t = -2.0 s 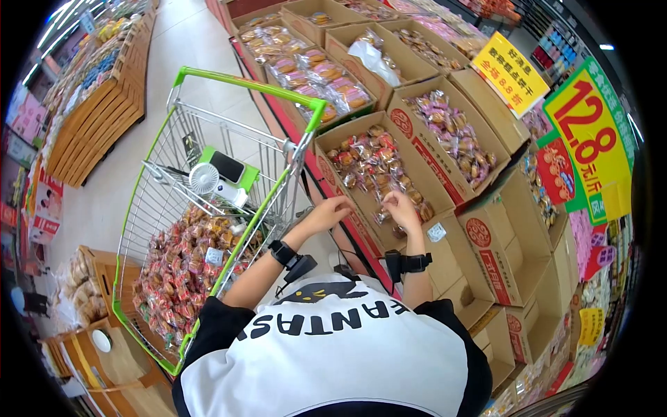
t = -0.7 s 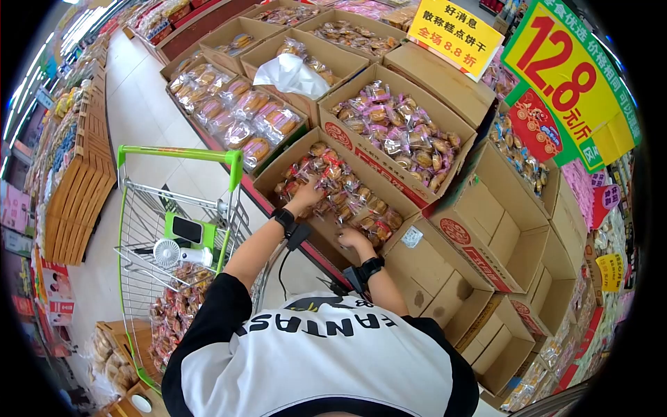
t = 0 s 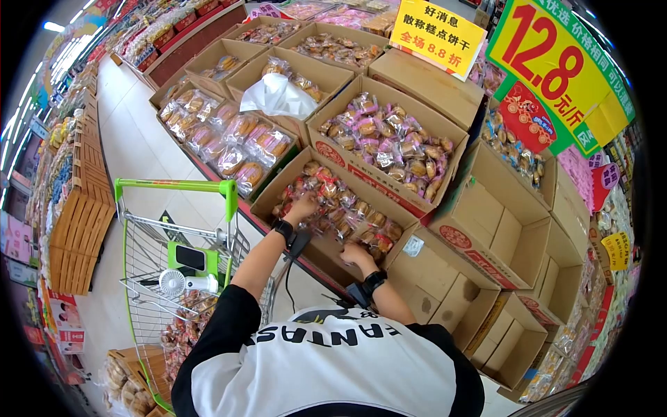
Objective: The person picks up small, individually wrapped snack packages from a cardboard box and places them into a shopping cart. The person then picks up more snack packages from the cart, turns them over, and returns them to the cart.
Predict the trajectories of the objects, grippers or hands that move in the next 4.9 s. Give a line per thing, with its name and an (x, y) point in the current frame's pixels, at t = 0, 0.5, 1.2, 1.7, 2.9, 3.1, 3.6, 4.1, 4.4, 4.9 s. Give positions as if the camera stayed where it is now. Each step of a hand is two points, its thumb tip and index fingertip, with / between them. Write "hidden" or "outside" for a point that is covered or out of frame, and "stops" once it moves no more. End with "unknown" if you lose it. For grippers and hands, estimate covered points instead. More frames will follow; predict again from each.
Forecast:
red-wrapped snack packages: hidden (321, 221) (292, 248) (227, 296) (204, 391) (209, 393) (171, 409) hidden hidden hidden
left hand: (318, 200)/(317, 191) (320, 220)/(317, 214) (270, 259)/(264, 254) (215, 315)/(207, 303) (208, 398)/(200, 396) (210, 400)/(207, 397) outside (206, 402)/(206, 396) (203, 387)/(202, 383) (206, 354)/(207, 348)
right hand: (341, 253)/(343, 252) (329, 252)/(336, 236) (303, 242)/(306, 226) (242, 288)/(237, 271) (203, 388)/(202, 379) (203, 387)/(204, 382) (166, 404)/(158, 391) (201, 389)/(197, 386) (213, 388)/(209, 385) (226, 363)/(222, 359)

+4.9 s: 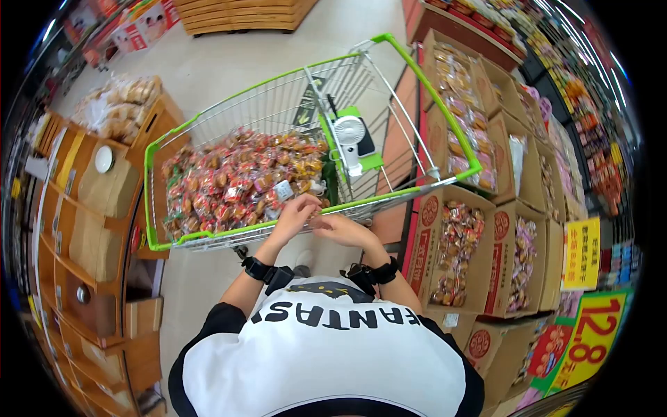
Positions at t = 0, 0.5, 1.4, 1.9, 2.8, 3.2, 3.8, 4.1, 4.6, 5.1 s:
red-wrapped snack packages: hidden hidden (456, 288) (453, 288) (453, 286) (456, 287) (467, 276) (469, 260) (478, 246) (480, 221)
left hand: (314, 204)/(319, 202) (386, 218)/(392, 218) (458, 261)/(458, 263) (449, 282)/(446, 281) (445, 287)/(445, 286) (455, 288)/(448, 287) (460, 274)/(454, 275) (470, 249)/(465, 257) (473, 235)/(475, 237) (467, 232)/(478, 219)
right hand: (317, 230)/(311, 222) (388, 236)/(385, 231) (469, 280)/(466, 279) (459, 285)/(457, 287) (464, 285)/(463, 291) (464, 285)/(461, 292) (473, 281)/(471, 279) (479, 268)/(478, 261) (466, 258)/(466, 248) (468, 244)/(473, 228)

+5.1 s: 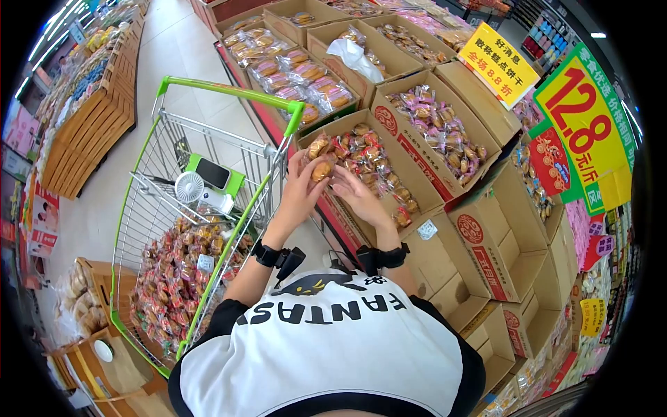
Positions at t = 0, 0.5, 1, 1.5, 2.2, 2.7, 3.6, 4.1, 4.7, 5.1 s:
red-wrapped snack packages: (321, 157) (266, 189) (210, 225) (178, 276) (175, 315) (140, 323) hidden hidden hidden hidden
left hand: (323, 177)/(322, 156) (276, 215)/(265, 186) (220, 253)/(217, 241) (184, 287)/(165, 279) (175, 322)/(179, 317) (144, 334)/(146, 328) (209, 286)/(209, 276) (248, 267)/(252, 261) (310, 225)/(316, 218) (350, 203)/(356, 198)
right hand: (335, 185)/(331, 164) (275, 196)/(269, 185) (229, 209)/(215, 207) (186, 274)/(182, 255) (175, 309)/(171, 294) (139, 311)/(131, 301) (201, 281)/(204, 279) (240, 258)/(245, 259) (311, 211)/(310, 215) (353, 190)/(350, 194)

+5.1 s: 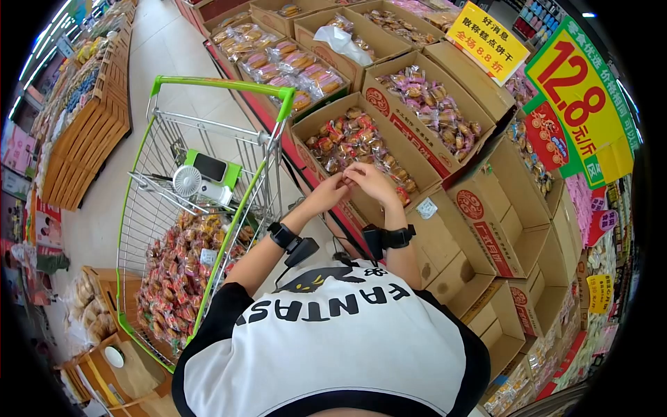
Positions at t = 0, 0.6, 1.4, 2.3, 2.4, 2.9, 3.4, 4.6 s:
red-wrapped snack packages: (392, 204) (392, 204) (385, 206) (386, 203) (386, 203) (388, 202) (382, 187) (276, 182)
left hand: (346, 183)/(351, 177) (388, 195)/(386, 200) (381, 219)/(381, 219) (389, 209)/(389, 215) (390, 209)/(389, 215) (390, 212)/(390, 217) (388, 199)/(385, 205) (274, 191)/(270, 178)
right hand: (347, 170)/(345, 173) (382, 170)/(387, 175) (384, 187)/(385, 187) (383, 186)/(385, 186) (382, 186)/(385, 185) (388, 184)/(390, 182) (382, 176)/(380, 174) (292, 176)/(288, 175)

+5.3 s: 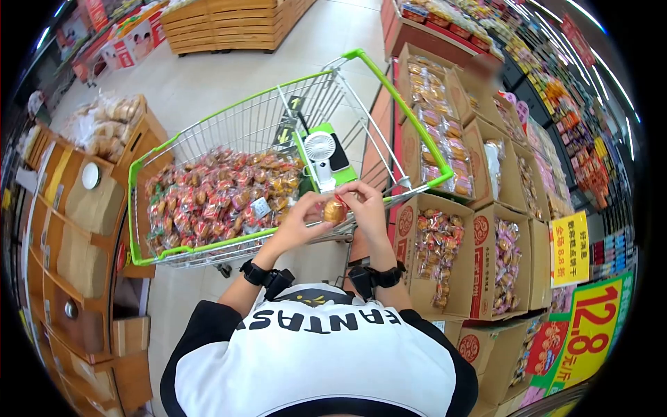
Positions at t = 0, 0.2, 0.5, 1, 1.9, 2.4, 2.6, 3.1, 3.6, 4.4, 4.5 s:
red-wrapped snack packages: (333, 210) (290, 201) (238, 206) (209, 230) (187, 227) (158, 199) hidden hidden hidden hidden hidden
left hand: (329, 224)/(328, 201) (287, 212)/(283, 194) (234, 216)/(233, 205) (202, 236)/(206, 229) (180, 227)/(180, 227) (158, 211)/(153, 203) (160, 211)/(153, 200) (210, 223)/(212, 219) (252, 210)/(258, 207) (365, 226)/(371, 227) (379, 233)/(385, 235)
right hand: (342, 190)/(339, 190) (303, 187)/(300, 173) (246, 210)/(249, 184) (214, 227)/(219, 221) (189, 218)/(194, 217) (170, 205)/(169, 182) (178, 201)/(176, 180) (217, 220)/(212, 214) (263, 206)/(259, 204) (389, 227)/(387, 223) (404, 236)/(404, 232)

